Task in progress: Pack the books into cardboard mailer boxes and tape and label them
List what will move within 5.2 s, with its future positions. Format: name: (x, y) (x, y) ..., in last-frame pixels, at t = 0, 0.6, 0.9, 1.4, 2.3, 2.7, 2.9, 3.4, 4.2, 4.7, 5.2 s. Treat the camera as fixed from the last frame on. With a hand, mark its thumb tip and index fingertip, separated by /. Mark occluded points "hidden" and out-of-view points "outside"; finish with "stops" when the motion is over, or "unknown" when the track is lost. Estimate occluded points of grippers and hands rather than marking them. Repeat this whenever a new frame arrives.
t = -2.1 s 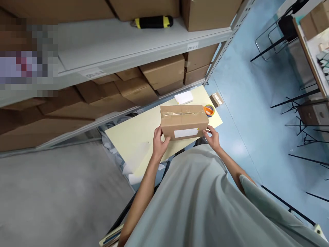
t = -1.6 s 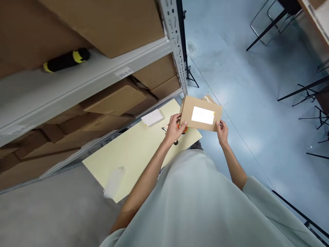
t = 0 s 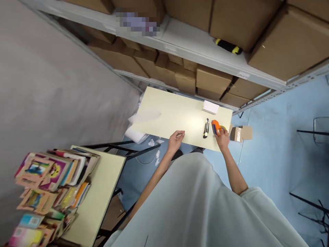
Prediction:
small peach picture booklet: (36, 169) (36, 169) (36, 169) (36, 169) (38, 174) (35, 207) (27, 210) stops
magenta book with Chinese title: (51, 172) (51, 172) (51, 172) (51, 172) (51, 172) (50, 170) (57, 169) (52, 176) (150, 130) (171, 116) (177, 116)
left hand: (184, 133)/(183, 134) (74, 155)/(85, 156) (13, 204)/(32, 205) outside/(19, 240) (16, 191)/(23, 194) (22, 221)/(28, 224) (18, 215)/(8, 223) unknown
right hand: (214, 132)/(217, 131) (111, 136)/(116, 132) (33, 163)/(43, 158) outside/(5, 201) (35, 174)/(39, 167) (38, 173)/(35, 162) (45, 171)/(45, 156) (38, 175)/(49, 167) (144, 133)/(154, 128) (172, 118)/(175, 114) (179, 119)/(185, 114)

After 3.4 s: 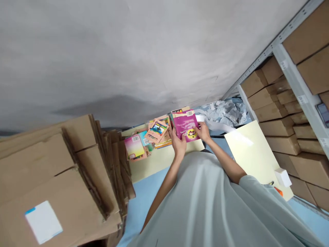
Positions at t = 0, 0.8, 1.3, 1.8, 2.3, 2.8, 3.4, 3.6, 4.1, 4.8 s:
magenta book with Chinese title: (186, 127) (260, 163) (264, 160) (253, 155) (253, 154) (253, 154) (252, 154) (254, 153) (275, 162) (286, 169)
right hand: (192, 126)/(195, 124) (273, 172)/(271, 170) (276, 170)/(272, 164) (256, 161)/(258, 159) (256, 161)/(256, 160) (255, 162)/(254, 162) (252, 162)/(251, 161) (254, 161)/(252, 161) (286, 172)/(277, 168) (296, 173)/(284, 170)

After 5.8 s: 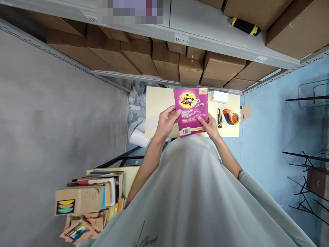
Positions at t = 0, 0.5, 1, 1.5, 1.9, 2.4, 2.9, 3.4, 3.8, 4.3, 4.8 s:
magenta book with Chinese title: (192, 112) (190, 101) (191, 113) (187, 120) (167, 104) (158, 100) stops
translucent white foam wrap strip: (152, 123) (152, 123) (152, 123) (152, 123) (152, 123) (152, 123) (156, 126) (158, 113) (167, 113) (178, 113) (180, 115)
left hand: (181, 110)/(182, 107) (193, 112)/(189, 107) (181, 118)/(178, 111) (177, 117)/(173, 117) (150, 111)/(151, 110) (150, 121)/(148, 118) (158, 126)/(159, 127) (152, 123)/(153, 120) (157, 117)/(159, 117) (170, 115)/(171, 115) (169, 119)/(170, 119)
right hand: (198, 116)/(198, 113) (187, 119)/(189, 111) (198, 119)/(195, 116) (193, 120)/(191, 114) (172, 102)/(173, 105) (161, 100)/(163, 100) (167, 124)/(164, 120) (173, 115)/(167, 114) (184, 113)/(178, 111) (196, 110)/(192, 110) (193, 113)/(196, 111)

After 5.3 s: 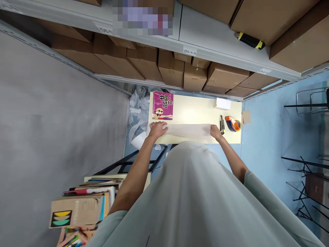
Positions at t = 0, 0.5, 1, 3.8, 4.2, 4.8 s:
white foam wrap roll: (139, 141) (139, 141) (139, 141) hidden hidden (131, 128)
translucent white foam wrap strip: (187, 131) (197, 132) (197, 125) hidden hidden (195, 125)
left hand: (167, 127)/(167, 125) (178, 125)/(178, 124) (172, 133)/(174, 129) unknown
right hand: (204, 129)/(205, 130) (222, 130)/(221, 130) unknown

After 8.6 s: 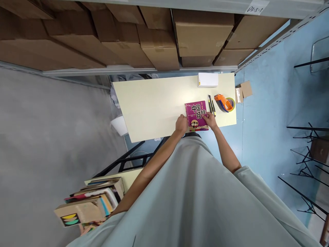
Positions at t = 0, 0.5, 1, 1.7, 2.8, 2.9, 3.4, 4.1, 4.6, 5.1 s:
magenta book with Chinese title: (197, 116) (181, 117) (176, 120) (185, 117) (173, 119) (172, 119) (172, 119) (196, 116) (176, 117) (174, 119)
translucent white foam wrap strip: (162, 123) (165, 122) (174, 122) (185, 119) (172, 121) (171, 121) (171, 121) (195, 118) (175, 119) (174, 121)
left hand: (190, 122)/(188, 123) (176, 117)/(180, 118) (165, 121)/(165, 121) (175, 118)/(176, 118) (163, 126)/(164, 121) (163, 126)/(163, 121) (163, 124)/(163, 120) (190, 121)/(190, 116) (165, 120)/(169, 120) (165, 120)/(162, 115)
right hand: (199, 114)/(203, 115) (177, 123)/(180, 119) (183, 118)/(186, 118) (189, 115)/(192, 115) (160, 122)/(164, 117) (164, 121)/(167, 117) (175, 120)/(179, 120) (199, 117)/(204, 116) (167, 125)/(169, 120) (183, 118)/(184, 117)

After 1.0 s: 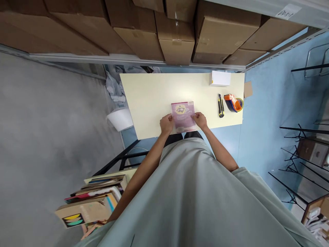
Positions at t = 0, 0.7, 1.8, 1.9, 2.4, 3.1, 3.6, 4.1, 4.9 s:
magenta book with Chinese title: (184, 117) (195, 114) (181, 116) (180, 116) (180, 116) (206, 114) (186, 114) (184, 116) (185, 117)
translucent white foam wrap strip: (183, 119) (194, 117) (180, 118) (180, 118) (180, 118) (204, 116) (185, 116) (184, 118) (185, 119)
left hand: (174, 117)/(174, 118) (184, 115)/(185, 115) (171, 123)/(172, 117) (171, 123)/(171, 118) (171, 121)/(170, 117) (198, 118)/(199, 114) (176, 117)/(178, 117) (175, 117)/(172, 112) (181, 115)/(175, 107)
right hand: (192, 115)/(195, 115) (199, 113)/(202, 113) (169, 118)/(173, 114) (173, 118)/(176, 114) (184, 117)/(188, 118) (209, 115)/(214, 115) (177, 122)/(180, 117) (193, 116)/(194, 114) (188, 112)/(187, 111)

